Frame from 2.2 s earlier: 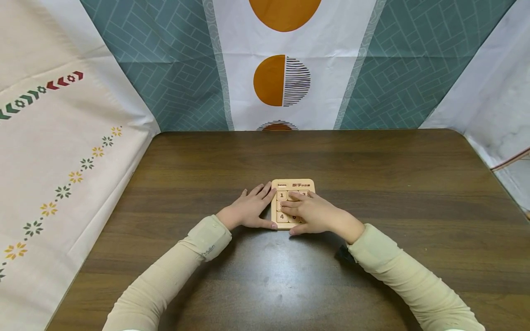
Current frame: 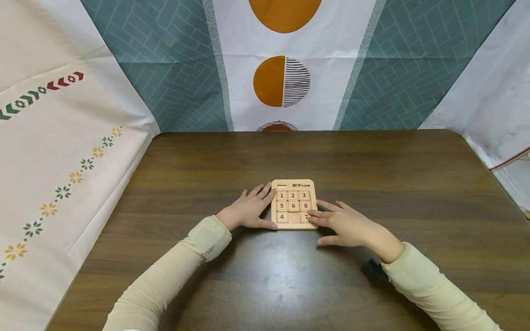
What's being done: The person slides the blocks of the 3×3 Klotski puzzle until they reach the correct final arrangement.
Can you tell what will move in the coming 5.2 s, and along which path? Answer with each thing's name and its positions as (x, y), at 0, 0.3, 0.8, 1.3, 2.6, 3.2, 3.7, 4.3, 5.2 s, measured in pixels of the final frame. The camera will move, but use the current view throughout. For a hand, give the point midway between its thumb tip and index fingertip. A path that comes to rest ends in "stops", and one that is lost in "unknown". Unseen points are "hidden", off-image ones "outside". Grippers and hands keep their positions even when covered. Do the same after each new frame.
wooden number 7 tile: hidden (306, 217) (298, 217) (294, 217) stops
wooden number 8 tile: (306, 206) (306, 206) (306, 206) (306, 206) (305, 208) (306, 217) stops

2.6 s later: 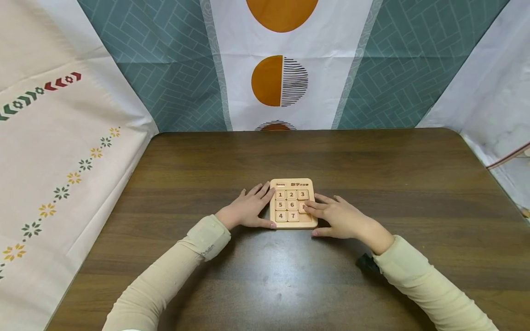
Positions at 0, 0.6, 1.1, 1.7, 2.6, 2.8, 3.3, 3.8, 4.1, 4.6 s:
wooden number 5 tile: (281, 205) (281, 205) (281, 205) (281, 205) (281, 205) (281, 205) (287, 205) (292, 205) stops
right hand: (305, 221) (307, 232) (294, 219) (297, 218) (291, 218) (284, 218) (286, 219) (294, 220) (287, 229) (284, 228)

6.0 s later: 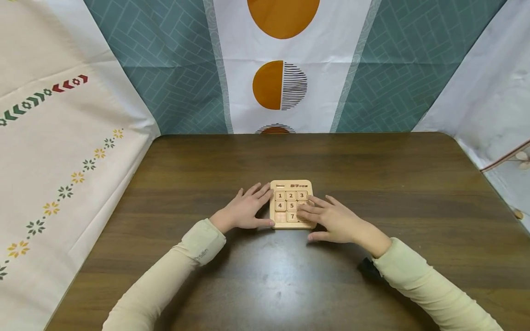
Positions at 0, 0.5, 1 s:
wooden number 7 tile: (292, 217) (283, 217) (281, 216)
right hand: (300, 226) (289, 233) unknown

